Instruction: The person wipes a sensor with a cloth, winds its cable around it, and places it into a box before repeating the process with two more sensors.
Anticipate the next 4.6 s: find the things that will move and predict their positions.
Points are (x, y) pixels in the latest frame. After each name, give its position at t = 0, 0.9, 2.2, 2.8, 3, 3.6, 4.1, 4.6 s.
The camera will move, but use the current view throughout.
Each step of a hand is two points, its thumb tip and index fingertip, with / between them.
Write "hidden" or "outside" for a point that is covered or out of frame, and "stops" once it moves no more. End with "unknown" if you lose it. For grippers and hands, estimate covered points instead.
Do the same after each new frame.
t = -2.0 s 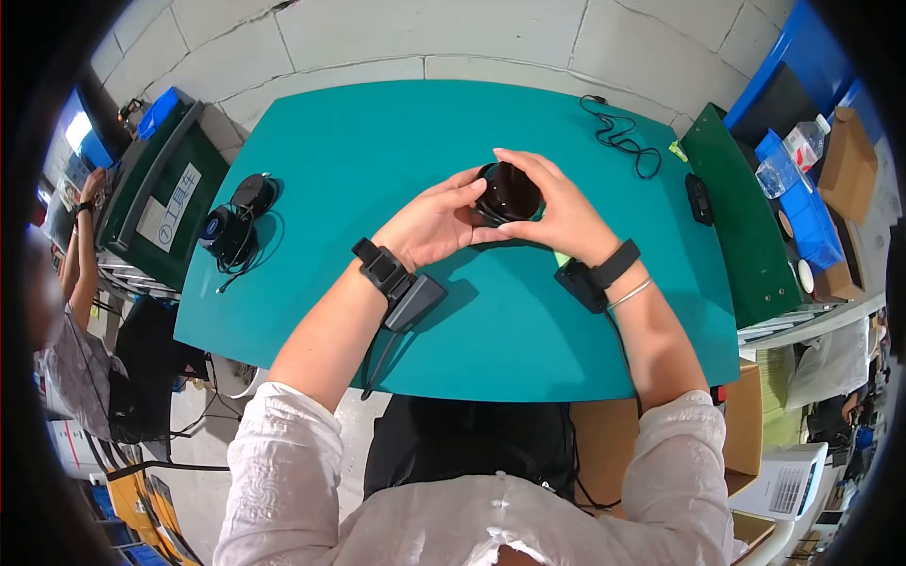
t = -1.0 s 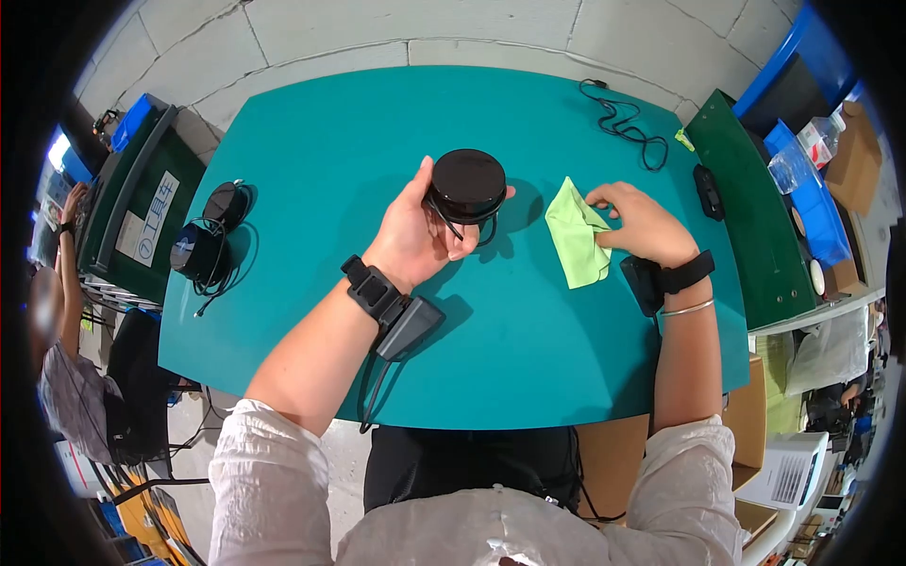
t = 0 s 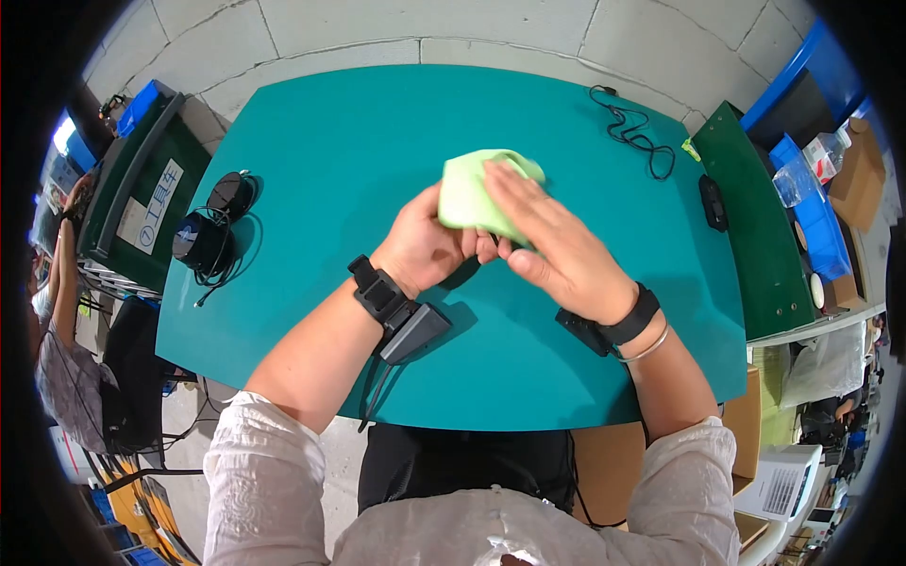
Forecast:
round black sensor with cable: (486, 205) (494, 193) (525, 228) (476, 166) (480, 173) (514, 208) (482, 164) (495, 174)
light green cloth: (484, 191) (503, 176) (545, 218) (560, 184) (521, 157) (536, 211) (568, 197) (571, 193)
left hand: (455, 172)/(501, 184) (503, 211)/(494, 147) (517, 263)/(523, 180) (464, 178)/(456, 139) (465, 168)/(483, 156) (500, 206)/(500, 164) (482, 188)/(459, 136) (494, 201)/(472, 142)
right hand: (506, 253)/(500, 165) (514, 227)/(518, 157) (536, 197)/(529, 186) (598, 168)/(581, 143) (536, 218)/(518, 179) (539, 196)/(529, 190) (587, 175)/(577, 162) (503, 243)/(508, 222)

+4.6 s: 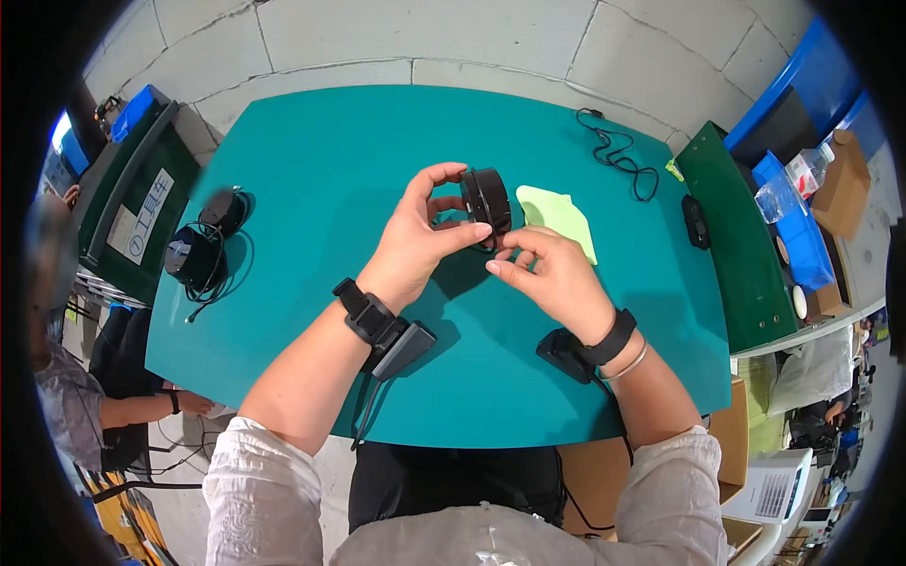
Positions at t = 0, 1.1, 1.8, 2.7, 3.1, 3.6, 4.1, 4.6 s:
round black sensor with cable: (486, 201) (420, 168) (437, 227) (508, 226) (516, 231) (491, 221) (519, 230) (496, 235)
light green cloth: (558, 219) (553, 232) (451, 209) (527, 210) (545, 225) (495, 200) (544, 256) (500, 209)
left hand: (485, 228)/(463, 169) (366, 152)/(434, 148) (418, 184)/(473, 196) (509, 262)/(491, 177) (510, 277)/(508, 180) (487, 212)/(482, 197) (511, 247)/(499, 209) (495, 235)/(500, 216)
right hand: (492, 268)/(497, 247) (558, 247)/(565, 231) (483, 284)/(460, 231) (530, 224)/(515, 185) (535, 221)/(521, 194) (512, 251)/(498, 205) (550, 211)/(530, 189) (491, 287)/(480, 221)

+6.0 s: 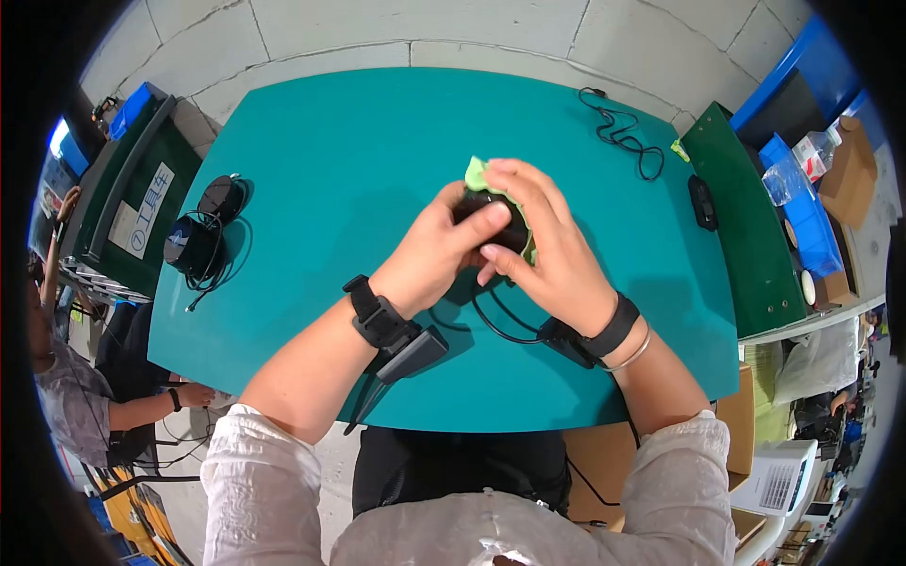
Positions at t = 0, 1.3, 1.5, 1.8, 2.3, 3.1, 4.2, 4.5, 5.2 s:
round black sensor with cable: (491, 222) (485, 195) (484, 194) (456, 187) (468, 198) (502, 225) (514, 219) (511, 208) (489, 211)
light green cloth: (488, 184) (537, 200) (542, 194) (467, 165) (476, 176) (572, 168) stops
left hand: (506, 202)/(503, 189) (495, 216)/(475, 148) (478, 191)/(473, 164) (445, 173)/(478, 170) (454, 178)/(480, 177) (503, 218)/(497, 182) (501, 240)/(500, 168) (485, 239)/(492, 191) (487, 230)/(503, 170)
right hand: (491, 250)/(493, 178) (513, 221)/(518, 161) (514, 216)/(531, 162) (495, 258)/(504, 156) (516, 216)/(506, 196) (502, 245)/(508, 181) (531, 240)/(510, 170) (522, 236)/(525, 160) (512, 242)/(521, 193)

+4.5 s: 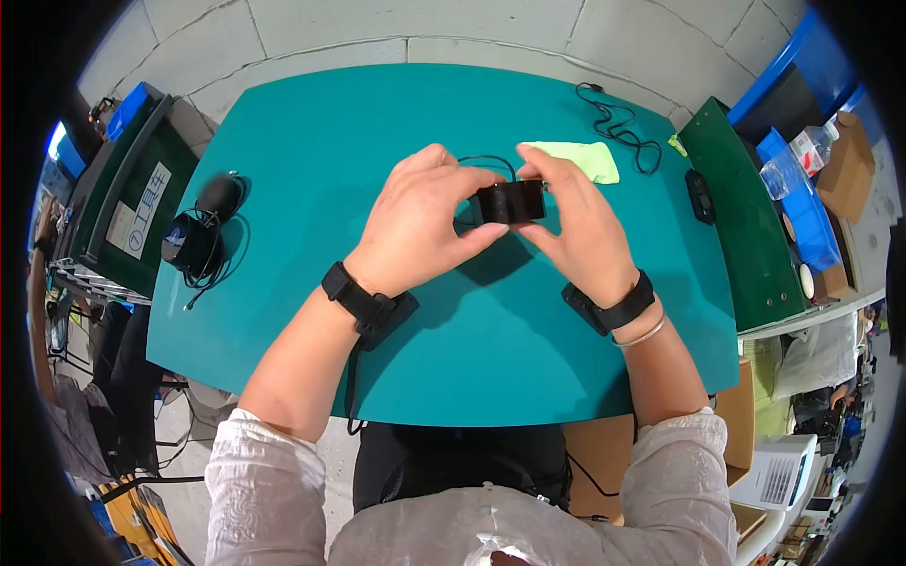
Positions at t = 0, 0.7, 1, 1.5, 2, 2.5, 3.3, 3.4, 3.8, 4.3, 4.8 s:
round black sensor with cable: (510, 201) (487, 205) (446, 162) (386, 153) (436, 165) (380, 134) (448, 206) (414, 179) (353, 148) (468, 182) (487, 185)
left hand: (484, 232)/(490, 184) (485, 222)/(501, 163) (415, 142)/(430, 134) (352, 156)/(376, 146) (395, 147)/(410, 149) (351, 134)/(379, 121) (445, 171)/(464, 141) (395, 140)/(425, 123) (328, 142)/(351, 126) (418, 169)/(473, 141) (463, 226)/(481, 142)
right hand: (520, 229)/(524, 153) (511, 235)/(520, 186) (524, 219)/(527, 191) (588, 199)/(569, 196) (667, 155)/(667, 126) (631, 164)/(622, 138) (640, 151)/(628, 120) (642, 155)/(631, 127) (648, 156)/(634, 129) (611, 153)/(587, 120) (527, 226)/(525, 140)

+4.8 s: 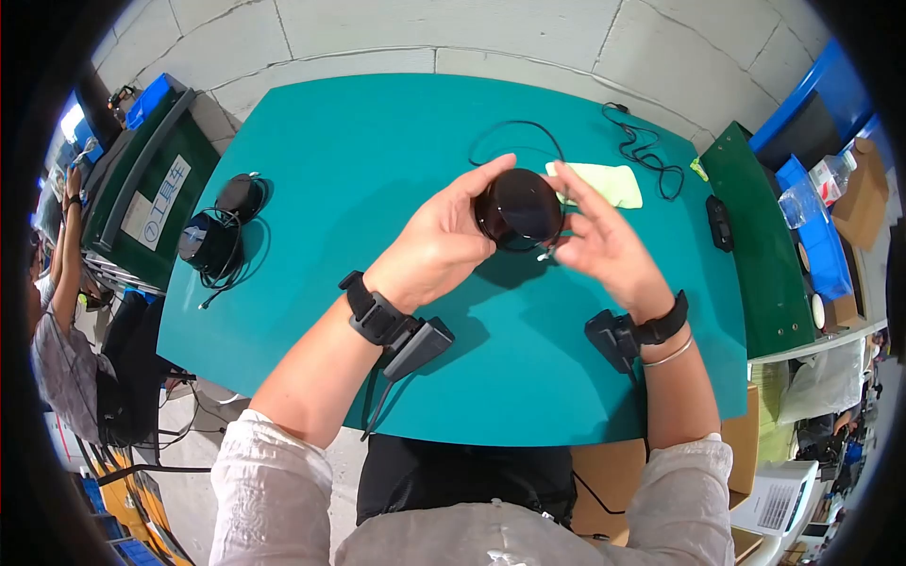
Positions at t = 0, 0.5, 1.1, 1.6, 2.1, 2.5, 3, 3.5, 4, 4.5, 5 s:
round black sensor with cable: (518, 209) (546, 215) (486, 180) (455, 212) (526, 231) (476, 168) (457, 180) (521, 189) (503, 248) (517, 230) (498, 257)
left hand: (493, 250)/(514, 165) (513, 258)/(536, 145) (439, 150)/(491, 157) (422, 145)/(484, 190) (478, 179)/(511, 204) (449, 164)/(481, 163) (396, 189)/(468, 153) (511, 213)/(496, 132) (490, 241)/(520, 210) (498, 197)/(509, 190) (481, 265)/(515, 230)
right hand: (556, 253)/(557, 166) (551, 268)/(557, 169) (555, 241)/(544, 189) (580, 224)/(575, 203) (530, 254)/(538, 202) (592, 227)/(579, 177) (598, 216)/(585, 202) (499, 318)/(494, 251) (553, 274)/(549, 234) (525, 279)/(544, 200) (519, 309)/(530, 223)

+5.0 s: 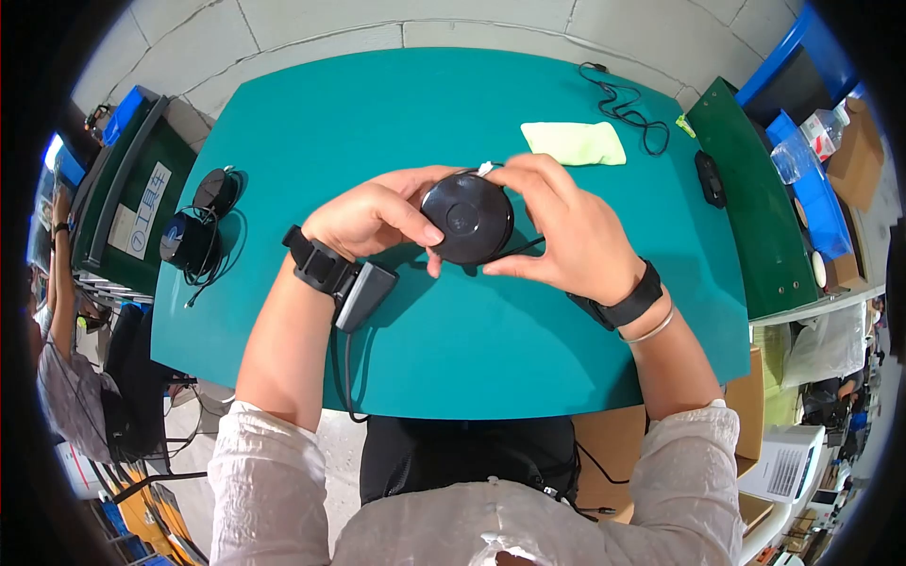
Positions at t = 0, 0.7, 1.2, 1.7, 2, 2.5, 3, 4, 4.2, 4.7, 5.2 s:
round black sensor with cable: (467, 218) (505, 182) (521, 182) (447, 203) (432, 204) (448, 215) (449, 205) (548, 161) (550, 163) (784, 240) (737, 438)
left hand: (446, 227)/(485, 190) (481, 178)/(506, 163) (488, 171)/(513, 159) (434, 159)/(474, 181) (426, 160)/(471, 183) (444, 167)/(479, 186) (437, 167)/(474, 187) (448, 154)/(524, 141) (481, 201)/(534, 157) (441, 145)/(480, 160) (406, 151)/(428, 144)
right hand: (495, 272)/(498, 180) (501, 234)/(532, 145) (500, 224)/(539, 131) (519, 239)/(505, 199) (571, 219)/(524, 199) (557, 251)/(520, 231) (569, 188)/(532, 180) (529, 198)/(537, 124) (530, 189)/(539, 118) (782, 261)/(780, 189) (726, 440)/(746, 429)

